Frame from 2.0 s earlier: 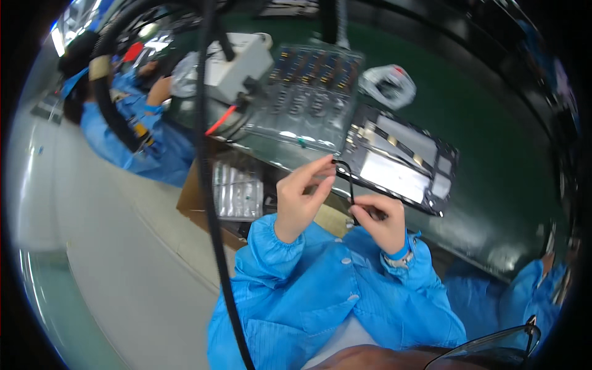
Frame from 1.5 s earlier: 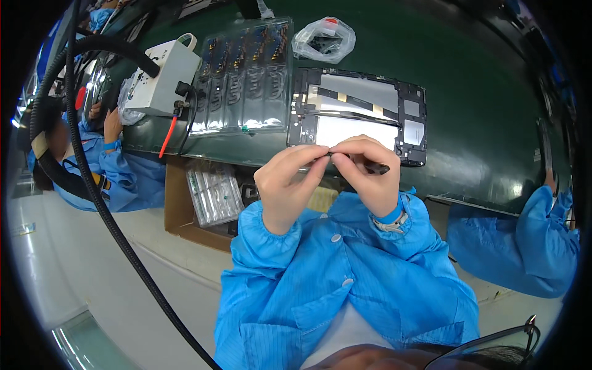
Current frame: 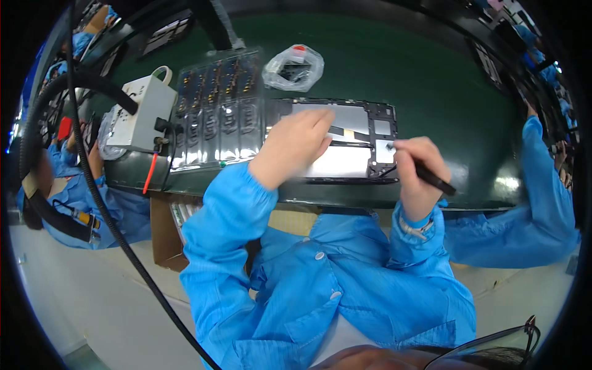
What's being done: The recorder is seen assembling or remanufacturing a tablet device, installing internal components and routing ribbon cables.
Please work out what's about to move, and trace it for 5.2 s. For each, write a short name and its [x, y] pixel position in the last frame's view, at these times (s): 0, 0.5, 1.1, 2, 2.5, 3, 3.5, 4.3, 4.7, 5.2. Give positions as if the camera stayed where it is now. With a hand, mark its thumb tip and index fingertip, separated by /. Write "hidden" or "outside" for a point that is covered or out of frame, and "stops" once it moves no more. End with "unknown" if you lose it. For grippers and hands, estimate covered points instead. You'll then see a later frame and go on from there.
tablet assembly with exposed silver interior: [333, 141] [333, 141] [333, 141] [333, 141] [333, 141] [333, 141] [327, 152] [323, 165] [329, 163] [395, 193]
black tweezers: [426, 173] [354, 131] [345, 143] [417, 124] [399, 126] [422, 130] [360, 132] [355, 141] [348, 133] hidden
thin black ribbon cable: [387, 171] hidden hidden hidden hidden hidden [347, 123] [342, 135] [342, 124] hidden
left hand: [321, 140]/[326, 118] [336, 134]/[331, 104] [332, 133]/[337, 101] [324, 135]/[334, 119] [330, 133]/[336, 131] [336, 143]/[345, 137] [330, 222]/[346, 201] [321, 217]/[337, 200] [346, 194]/[348, 185] [389, 234]/[414, 225]
right hand: [397, 153]/[396, 145] [364, 117]/[356, 106] [354, 133]/[344, 119] [393, 120]/[392, 109] [390, 125]/[393, 115] [406, 117]/[407, 103] [369, 126]/[344, 111] [364, 134]/[341, 120] [356, 132]/[343, 116] [421, 146]/[405, 132]

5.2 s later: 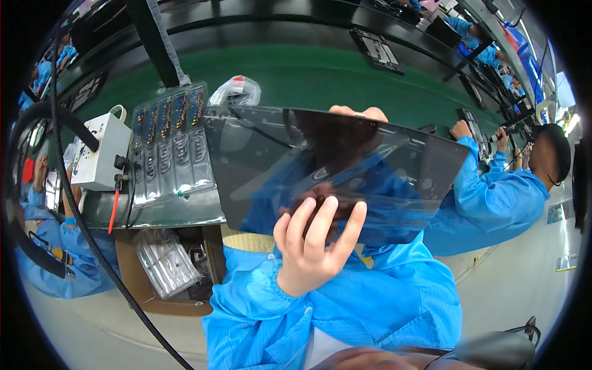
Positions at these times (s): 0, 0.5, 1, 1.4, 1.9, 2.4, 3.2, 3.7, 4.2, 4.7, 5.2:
tablet assembly with exposed silver interior: [331, 174] [321, 172] [379, 116] [273, 167] [276, 169] [358, 204] [341, 201] [295, 156] [280, 166] [276, 170] [320, 141]
black tweezers: hidden hidden hidden [290, 149] [322, 102] [446, 154] [439, 161] [300, 84] [270, 105] [326, 107] hidden
thin black ribbon cable: hidden hidden hidden hidden [298, 121] hidden hidden [311, 121] [285, 134] [281, 137] hidden
black foam pad: [253, 157] [253, 157] [253, 157] [253, 157] [253, 157] [253, 157] [253, 157] [253, 157] [253, 157] [253, 157] [304, 132]
left hand: [341, 221]/[360, 205] [336, 219]/[353, 203] [363, 184]/[357, 135] [292, 193]/[293, 182] [302, 209]/[309, 207] [313, 243]/[342, 228] [317, 253]/[346, 241] [312, 189]/[319, 186] [282, 209]/[295, 198] [219, 225]/[208, 207] [264, 193]/[261, 170]
right hand: [347, 134]/[331, 125] [361, 129]/[347, 134] [353, 72]/[337, 62] [296, 142]/[280, 128] [298, 112]/[297, 105] [398, 164]/[396, 158] [400, 168]/[411, 163] [306, 113]/[309, 103] [276, 127]/[281, 124] [318, 123]/[319, 113] [389, 150]/[381, 136]

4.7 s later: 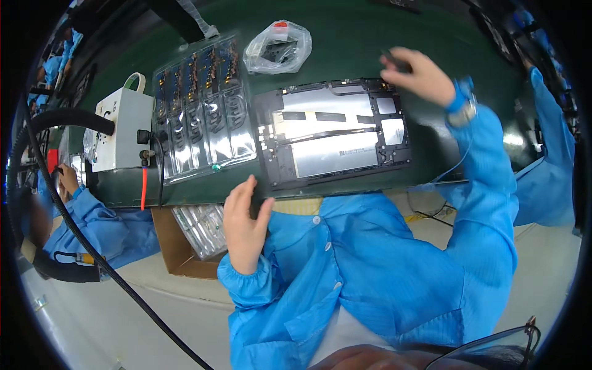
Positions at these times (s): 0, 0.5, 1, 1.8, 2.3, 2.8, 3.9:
tablet assembly with exposed silver interior: [333, 131] [392, 107] outside outside stops
black tweezers: [396, 62] hidden hidden outside [358, 18] [310, 45] [358, 40]
black foam pad: [328, 137] [385, 110] outside hidden hidden hidden hidden
left hand: [265, 197]/[252, 177] [322, 167]/[319, 142] [396, 126]/[409, 119] [387, 123]/[392, 120] [350, 97]/[350, 93] [363, 118]/[360, 118] [333, 80]/[334, 75]
right hand: [386, 80]/[387, 67] [465, 127]/[456, 106] outside outside [331, 18]/[322, 20] [298, 54]/[294, 44] [341, 47]/[336, 37]

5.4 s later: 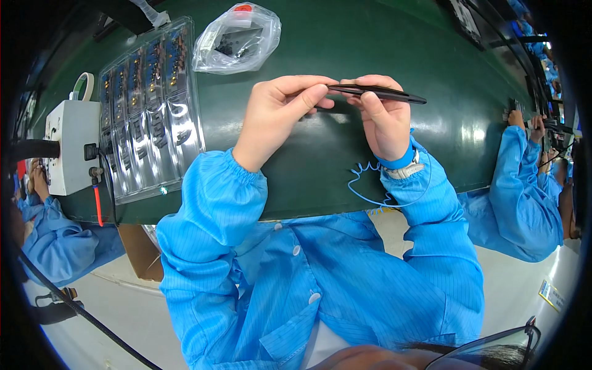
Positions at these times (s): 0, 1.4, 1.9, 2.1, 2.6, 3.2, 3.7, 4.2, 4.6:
tablet assembly with exposed silver interior: [465, 22] [465, 22] [465, 22] [465, 22] [465, 22] [465, 22] [465, 22] outside [416, 4]
black tweezers: [377, 92] [366, 88] [365, 89] [364, 88] [366, 87] [364, 87] [345, 67] [326, 42] [317, 36]
left hand: [322, 89]/[331, 82] [326, 98]/[328, 82] [324, 97]/[326, 87] [324, 96]/[326, 85] [327, 95]/[325, 85] [326, 94]/[313, 104] [304, 84]/[303, 104] [283, 69]/[289, 92] [276, 65]/[282, 85]

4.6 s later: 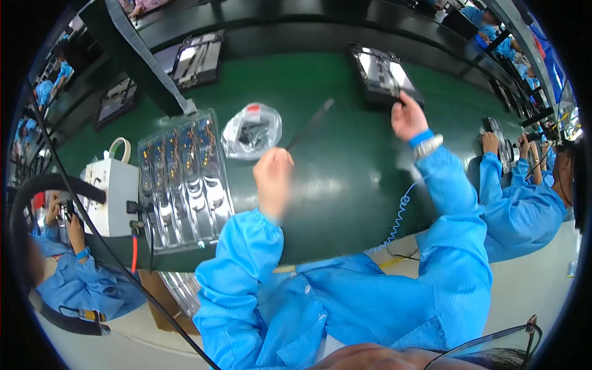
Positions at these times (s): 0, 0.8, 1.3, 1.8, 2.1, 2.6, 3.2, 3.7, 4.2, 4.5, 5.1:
tablet assembly with exposed silver interior: [383, 74] [336, 161] [314, 168] stops
black tweezers: [310, 125] [259, 138] [252, 133] [360, 151] [368, 182] [366, 176] [364, 174] stops
left hand: [283, 150]/[289, 164] [236, 184]/[256, 195] [232, 177]/[249, 189] [325, 170]/[318, 179] [325, 184]/[321, 200] [332, 190]/[324, 177] [324, 186]/[325, 178] [326, 185]/[323, 177] [325, 183]/[323, 175] [326, 182]/[325, 172] [327, 185]/[327, 179]
right hand: [403, 93]/[401, 97] [393, 135]/[394, 118] [378, 197]/[385, 172] [357, 156]/[345, 143] [344, 194]/[340, 179] [355, 185]/[350, 172] [358, 182]/[352, 167] [360, 179]/[352, 164] [360, 178]/[351, 163] [361, 174]/[352, 161] [364, 174]/[352, 163]

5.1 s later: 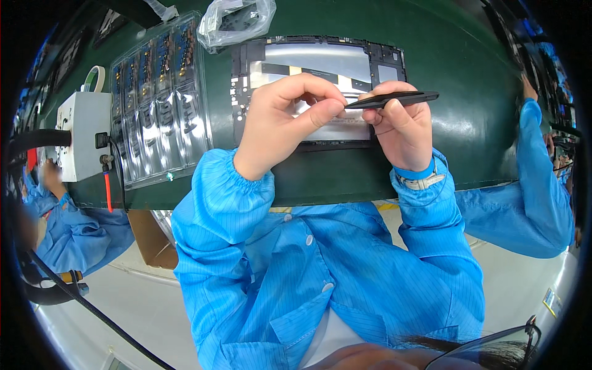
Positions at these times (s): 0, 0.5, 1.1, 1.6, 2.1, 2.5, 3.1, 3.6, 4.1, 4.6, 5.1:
tablet assembly with exposed silver interior: [318, 91] [318, 91] [318, 91] [318, 91] [318, 91] [324, 88] [326, 134] [328, 135] [326, 134] [332, 132] [323, 122]
black tweezers: [391, 100] [372, 126] [120, 257] [116, 245] [189, 203] [453, 92] [375, 63] [386, 70] [377, 71] [448, 113] [399, 165]
left hand: [338, 108]/[339, 100] [236, 123]/[244, 89] [109, 274]/[102, 256] [103, 273]/[95, 253] [114, 254]/[105, 239] [310, 53]/[299, 40] [325, 91]/[323, 70] [323, 95]/[333, 75] [320, 95]/[322, 64] [268, 138]/[258, 109] [254, 189]/[242, 177]
right hand: [393, 104]/[377, 85] [367, 140]/[349, 122] [113, 259]/[112, 260] [106, 253]/[108, 256] [121, 247]/[118, 246] [451, 97]/[437, 73] [356, 71]/[351, 66] [361, 76]/[358, 69] [359, 76]/[354, 71] [430, 109]/[426, 104] [390, 175]/[409, 126]

